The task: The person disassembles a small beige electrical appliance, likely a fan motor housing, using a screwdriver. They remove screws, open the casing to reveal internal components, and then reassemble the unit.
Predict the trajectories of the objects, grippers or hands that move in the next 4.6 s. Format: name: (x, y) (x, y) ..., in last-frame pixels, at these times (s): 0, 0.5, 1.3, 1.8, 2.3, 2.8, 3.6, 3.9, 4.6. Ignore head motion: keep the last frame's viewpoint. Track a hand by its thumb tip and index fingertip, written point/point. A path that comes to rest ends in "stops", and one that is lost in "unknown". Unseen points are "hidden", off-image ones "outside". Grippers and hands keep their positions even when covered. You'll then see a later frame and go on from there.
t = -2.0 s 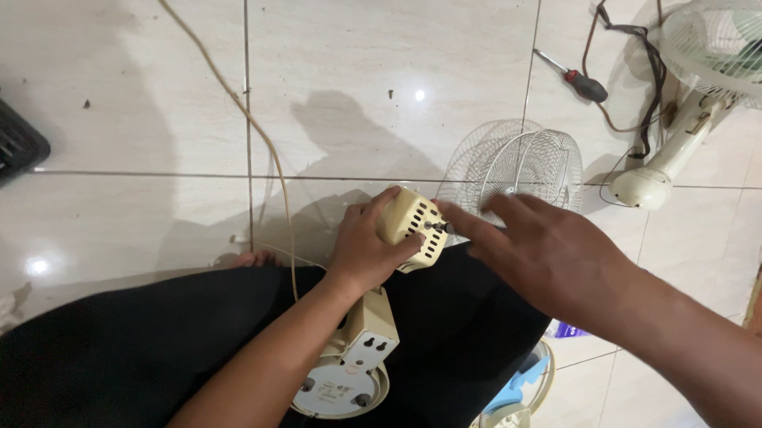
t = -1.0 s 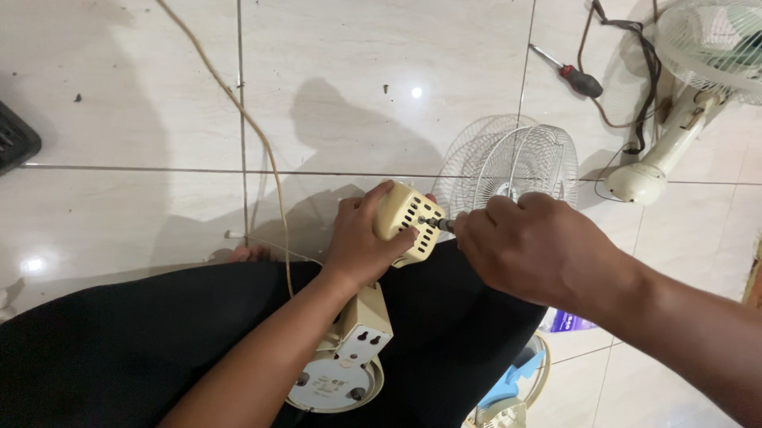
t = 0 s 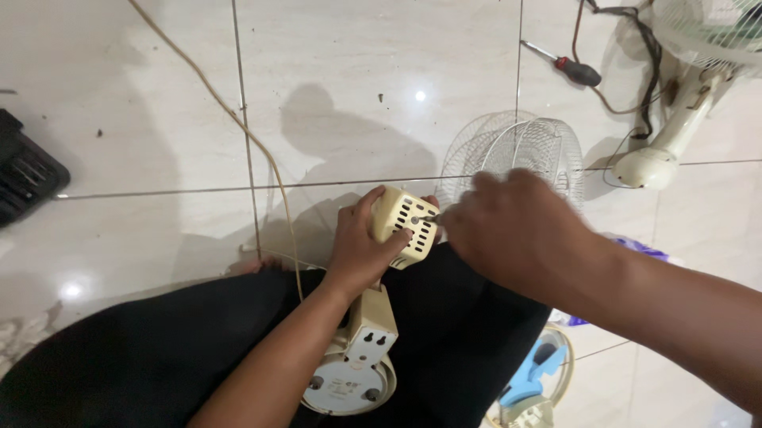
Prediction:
beige fan body with motor housing: (402, 226) (383, 221) (393, 263) (492, 362) (439, 250) (428, 251) (367, 209) (367, 208) (303, 199)
black precision screwdriver: (436, 219) (427, 122) (462, 149) stops
left hand: (406, 235)/(380, 187) (388, 230)/(353, 188) (392, 309)/(352, 202) outside (447, 286)/(441, 314) (351, 257)/(342, 230) (352, 250)/(346, 251) (346, 235)/(333, 223) (270, 217)/(265, 218)
right hand: (477, 229)/(474, 220) (432, 134)/(448, 133) (484, 266)/(491, 182) outside/(471, 263) (405, 295)/(468, 208) (435, 308)/(445, 195) (371, 259)/(406, 142) (364, 247)/(417, 154) (506, 339)/(531, 319)

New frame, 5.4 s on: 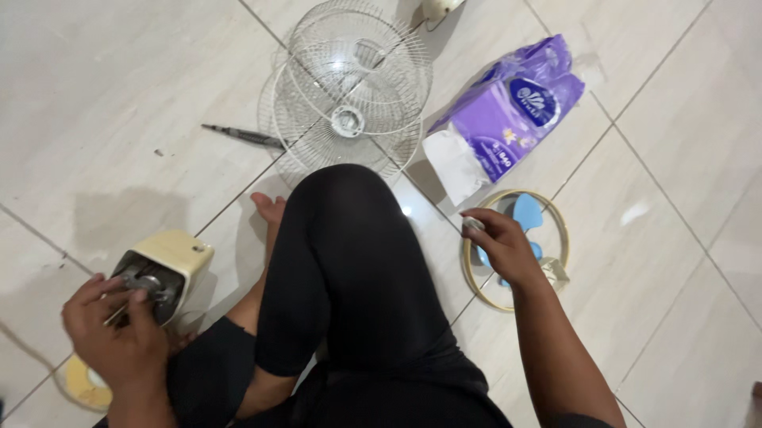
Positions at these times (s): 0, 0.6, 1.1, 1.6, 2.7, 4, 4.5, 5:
beige fan body with motor housing: (161, 276) (168, 277) (175, 288) (168, 280) (134, 299) (104, 311) stops
small white oscillation knob: (472, 225) hidden hidden hidden (193, 253) (188, 283) (192, 284) (182, 288)
left hand: (138, 298)/(133, 309) (148, 298)/(143, 309) (153, 300)/(146, 313) (144, 301)/(140, 312) (50, 332)/(88, 322) outside/(50, 337) (4, 348)/(58, 333) outside/(53, 333)
right hand: (466, 232)/(460, 217) (446, 236)/(454, 236) (461, 227)/(465, 226) (450, 232)/(459, 232) (197, 262)/(182, 249) (187, 265)/(143, 252) (182, 270)/(152, 239) (172, 282)/(150, 234)

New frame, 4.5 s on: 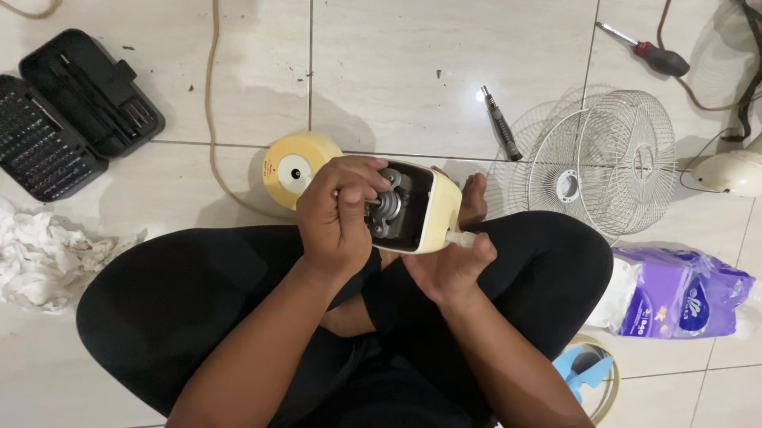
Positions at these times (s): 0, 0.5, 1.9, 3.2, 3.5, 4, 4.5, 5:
beige fan body with motor housing: (411, 207) (410, 204) (386, 190) (389, 196) (388, 193) stops
small white oscillation knob: (463, 239) (455, 235) (443, 211) (447, 214) (451, 213) (456, 212) (448, 210) (451, 206)
left hand: (360, 181)/(368, 192) (355, 178)/(367, 189) (342, 171)/(353, 178) (348, 172)/(359, 178) (355, 170)/(365, 176) stops
right hand: (489, 231)/(447, 169) (473, 232)/(455, 166) (433, 223)/(438, 199) (433, 217)/(442, 189) (442, 215)/(439, 201) (459, 218)/(454, 189) (462, 204)/(408, 171) (440, 212)/(441, 192)

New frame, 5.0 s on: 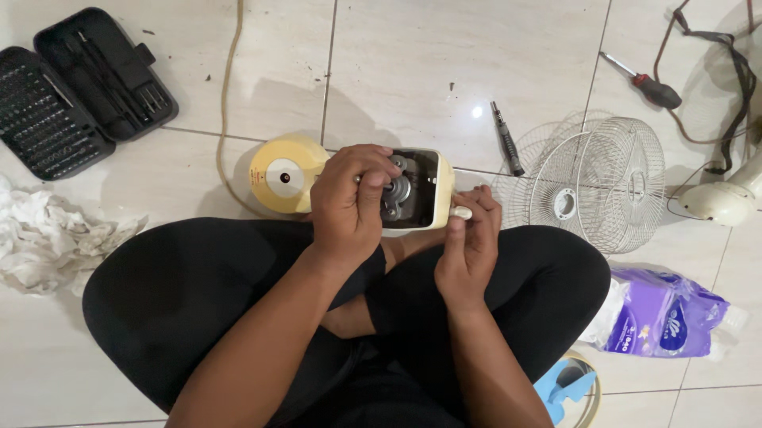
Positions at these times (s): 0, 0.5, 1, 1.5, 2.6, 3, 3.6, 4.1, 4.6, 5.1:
beige fan body with motor housing: (412, 189) (404, 181) (467, 115) (429, 69) (416, 78) (404, 81) (402, 83) (400, 85) (398, 85) (397, 73)
small white oscillation knob: (461, 213) (458, 202) (530, 97) (468, 6) (440, 4) (432, 10) (427, 9) (425, 12) (424, 10) outside
left hand: (384, 165)/(388, 172) (377, 156)/(383, 163) (436, 111)/(441, 107) (429, 96)/(441, 71) (414, 98)/(422, 79) outside (406, 12)/(408, 24) (401, 14)/(405, 25) (392, 9)/(398, 14) (389, 5)/(395, 3)
right hand: (450, 217)/(451, 198) (473, 216)/(471, 185) (478, 164)/(476, 121) (476, 64)/(428, 50) (419, 111)/(422, 85) (366, 139)/(403, 106) (365, 141)/(414, 107) (365, 142)/(431, 102) (364, 141)/(417, 97) (363, 132)/(421, 90)

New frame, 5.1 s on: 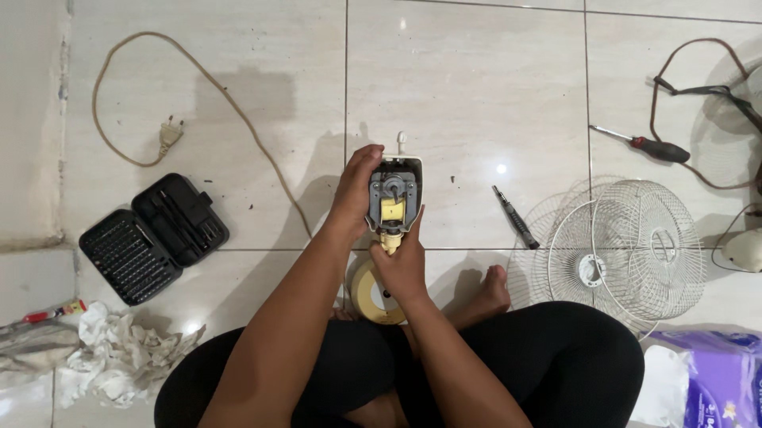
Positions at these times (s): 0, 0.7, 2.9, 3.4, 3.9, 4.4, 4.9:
beige fan body with motor housing: (395, 194) (396, 194) (371, 186) (400, 182) (372, 180) (392, 179) (398, 176)
small white oscillation knob: (401, 139) (404, 140) hidden (410, 134) (407, 128) (404, 121) (408, 118)
beige vented motor front cover: hidden hidden outside (549, 197) (404, 176) (393, 188) (401, 190)
left hand: (376, 152)/(385, 147) (378, 154)/(385, 149) (341, 219)/(345, 186) (382, 176)/(404, 179) (374, 160)/(388, 189) (392, 193)/(392, 179) (395, 203)/(394, 188)
right hand: (376, 244)/(420, 202) (376, 245)/(400, 210) outside (575, 239)/(577, 187) (400, 219)/(408, 194) (377, 238)/(454, 177) (377, 241)/(463, 185)

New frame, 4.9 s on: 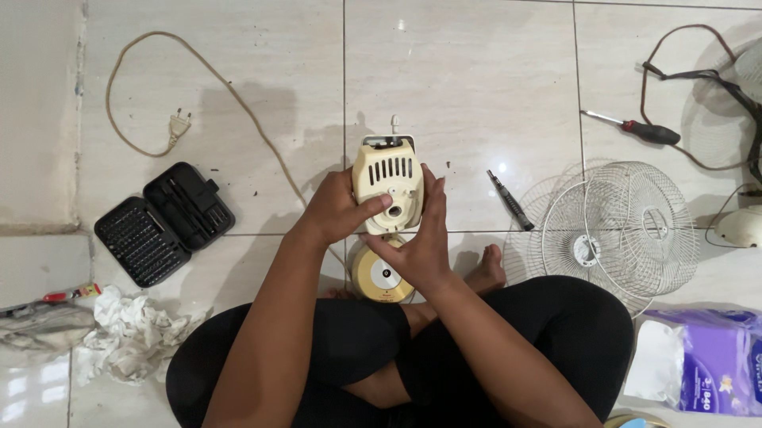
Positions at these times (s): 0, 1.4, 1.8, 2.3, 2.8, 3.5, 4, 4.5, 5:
beige fan body with motor housing: (387, 176) (382, 172) (378, 172) (377, 171) (377, 180) (368, 185) stops
small white oscillation knob: (394, 121) (389, 126) (385, 124) (385, 123) (383, 131) (370, 137) (363, 134) (369, 136) (370, 138)
beige vented motor front cover: (388, 188) (398, 198) (394, 194) (390, 188) (494, 174) (432, 184) (413, 181) (374, 187) (373, 189)
left hand: (384, 201)/(383, 187) (386, 182)/(389, 184) (384, 178)/(384, 190) (376, 178)/(378, 197) (350, 177)/(380, 176) (334, 146)/(368, 151) (312, 134)/(372, 152) (347, 148)/(375, 154) (354, 155)/(374, 155)
right hand: (367, 237)/(443, 179) (440, 150)/(412, 149) (432, 159)/(416, 150) (374, 206)/(429, 142) (527, 167)/(482, 134) (457, 178)/(425, 160) (392, 193)/(449, 151) (353, 211)/(410, 158) (346, 210)/(410, 161)

